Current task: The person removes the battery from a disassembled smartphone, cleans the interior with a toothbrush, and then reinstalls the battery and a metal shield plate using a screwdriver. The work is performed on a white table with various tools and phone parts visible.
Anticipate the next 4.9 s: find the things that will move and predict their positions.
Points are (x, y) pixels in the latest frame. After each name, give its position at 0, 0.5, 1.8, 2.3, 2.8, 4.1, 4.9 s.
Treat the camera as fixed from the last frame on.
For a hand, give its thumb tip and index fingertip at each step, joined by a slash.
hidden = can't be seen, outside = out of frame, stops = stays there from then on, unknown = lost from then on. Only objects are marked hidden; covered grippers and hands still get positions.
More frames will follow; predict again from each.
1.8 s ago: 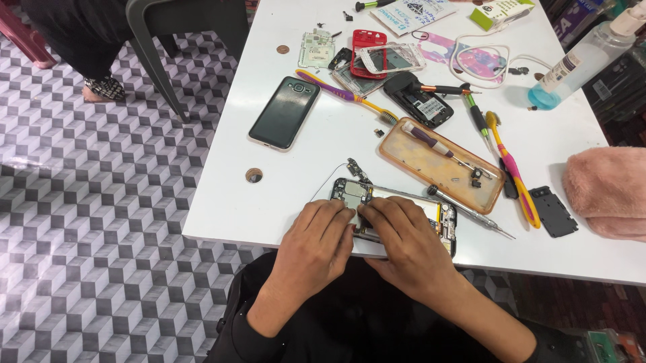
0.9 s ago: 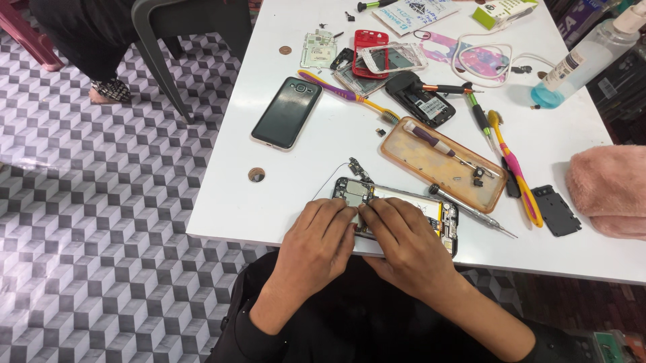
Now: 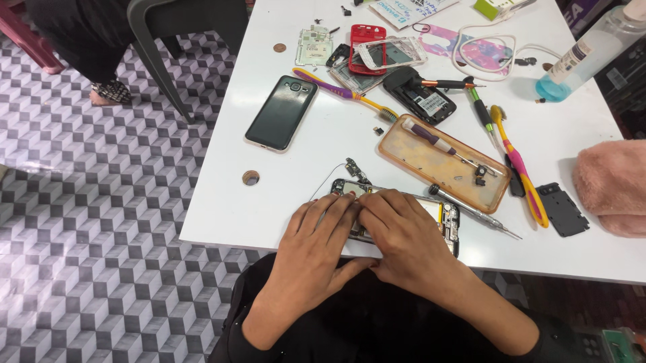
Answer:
silver precision screwdriver with black cap: (473, 212) (473, 212) (484, 217) (517, 145) (506, 155) stops
left hand: (370, 260)/(350, 206) (368, 261)/(348, 206) (336, 238)/(346, 226) (340, 236)/(342, 225) (342, 238)/(343, 224) (342, 239)/(343, 223) (337, 236)/(338, 224)
right hand: (377, 252)/(364, 218) (373, 273)/(364, 209) (497, 239)/(498, 206) (485, 167)/(572, 110) (478, 171)/(546, 123) (475, 171)/(546, 124) (486, 166)/(550, 131)

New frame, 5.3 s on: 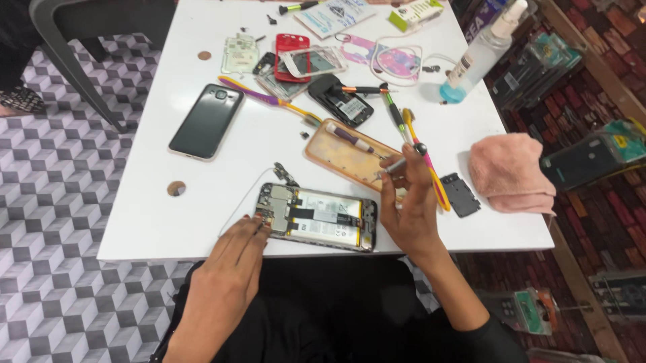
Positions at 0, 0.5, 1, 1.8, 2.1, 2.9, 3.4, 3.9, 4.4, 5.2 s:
silver precision screwdriver with black cap: (402, 162) (445, 160) (500, 192) (354, 179) (274, 172) (274, 178) (283, 168) (294, 158) (300, 152) (363, 127)
black phone shield plate: (460, 196) (460, 196) (459, 191) (344, 228) (270, 217) (273, 222) (268, 221) (270, 217) stops
left hand: (257, 249)/(262, 230) (266, 248)/(262, 229) (253, 253)/(260, 235) (258, 242)/(255, 216) (258, 244)/(259, 218) (257, 248)/(257, 232) (259, 252)/(267, 220) (270, 246)/(272, 215) (272, 246)/(274, 221) (269, 241)/(273, 220)
right hand: (385, 177)/(408, 147) (423, 179)/(408, 154) (457, 207)/(480, 197) (352, 201)/(338, 188) (274, 188)/(258, 181) (268, 203)/(253, 185) (292, 172)/(281, 131) (295, 167)/(298, 126) (301, 164)/(307, 123) (355, 144)/(378, 91)

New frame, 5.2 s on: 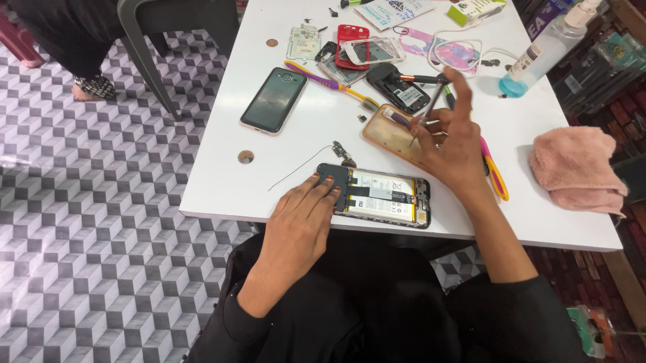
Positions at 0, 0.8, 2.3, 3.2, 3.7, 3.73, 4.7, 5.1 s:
silver precision screwdriver with black cap: (428, 109) (423, 118) (401, 110) (363, 141) (361, 141) (360, 141) (362, 141) (374, 117)
left hand: (329, 210)/(335, 190) (331, 212)/(335, 191) (344, 216)/(336, 189) stops
right hand: (416, 126)/(450, 73) (413, 136)/(448, 81) (384, 145)/(385, 140) (351, 172)/(349, 167) (353, 173)/(349, 165) (354, 173)/(349, 165) (351, 173)/(349, 167) (384, 140)/(356, 126)

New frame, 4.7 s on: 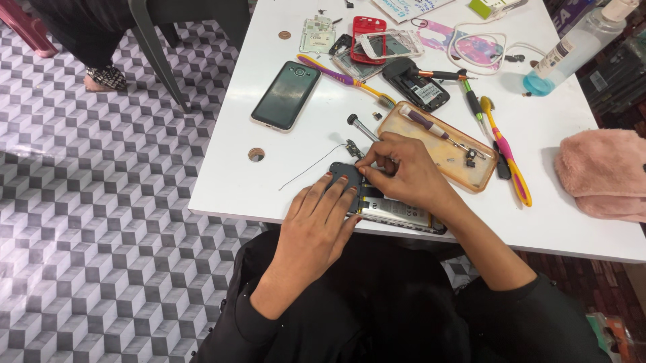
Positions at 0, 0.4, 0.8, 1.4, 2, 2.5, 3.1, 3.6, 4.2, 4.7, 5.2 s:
silver precision screwdriver with black cap: (376, 138) (390, 114) (388, 119) (384, 128) (381, 132) (385, 130) (385, 130) (466, 136) (438, 151) (436, 146) (434, 151)
left hand: (357, 218)/(350, 189) (357, 217)/(350, 189) (355, 218)/(350, 190) (355, 216)/(349, 190) (355, 217)/(348, 190) (354, 217)/(349, 189) (336, 213)/(347, 187) (341, 215)/(349, 193) (335, 213)/(346, 197) stops
right hand: (363, 172)/(362, 165) (399, 138)/(370, 123) (375, 148)/(421, 79) (371, 151)/(406, 96) (364, 158)/(397, 109) (370, 149)/(406, 104) (372, 148)/(408, 99) (446, 155)/(444, 145) (425, 161)/(431, 149) stops

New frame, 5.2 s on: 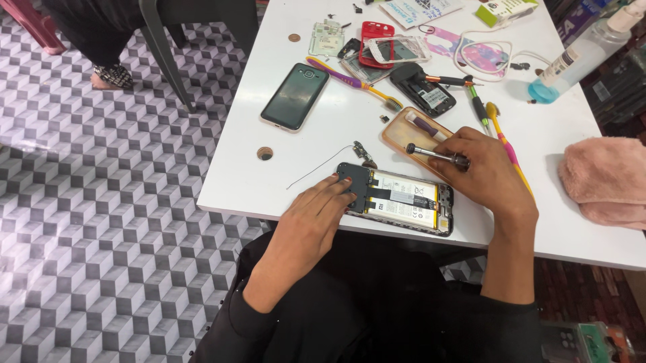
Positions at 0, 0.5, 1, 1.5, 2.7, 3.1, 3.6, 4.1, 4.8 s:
silver precision screwdriver with black cap: (439, 155) (441, 159) (438, 159) (439, 161) (363, 205) (360, 211) (359, 213) stops
left hand: (342, 211)/(351, 195) (341, 210)/(350, 196) (341, 209)/(350, 196) (342, 209)/(350, 195) (336, 209)/(343, 194) (326, 213)/(344, 196) (321, 216)/(344, 196) (330, 211)/(345, 196) (323, 216)/(343, 196)
right hand: (432, 166)/(436, 154) (433, 168)/(434, 154) (434, 170)/(432, 155) (433, 172)/(433, 155) (370, 214)/(368, 199) (375, 215)/(365, 203) (377, 214)/(364, 205) (371, 226)/(366, 210) (373, 220)/(365, 207)

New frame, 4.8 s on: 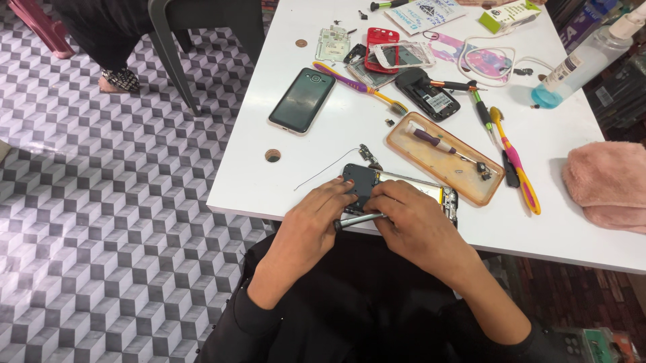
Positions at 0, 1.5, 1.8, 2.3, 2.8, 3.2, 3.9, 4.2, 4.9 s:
silver precision screwdriver with black cap: (363, 218) hidden (358, 262) (368, 267) (382, 274) (430, 199) (408, 180) (401, 180) (387, 173)
left hand: (330, 217)/(350, 198) (349, 210)/(354, 198) stops
right hand: (379, 221)/(371, 209) (335, 297)/(348, 267) (352, 276)/(361, 273) (354, 246)/(356, 253) (383, 287)/(378, 282) (403, 216)/(467, 167) (390, 196)/(442, 159) (384, 197)/(431, 159) (379, 191)/(402, 148)

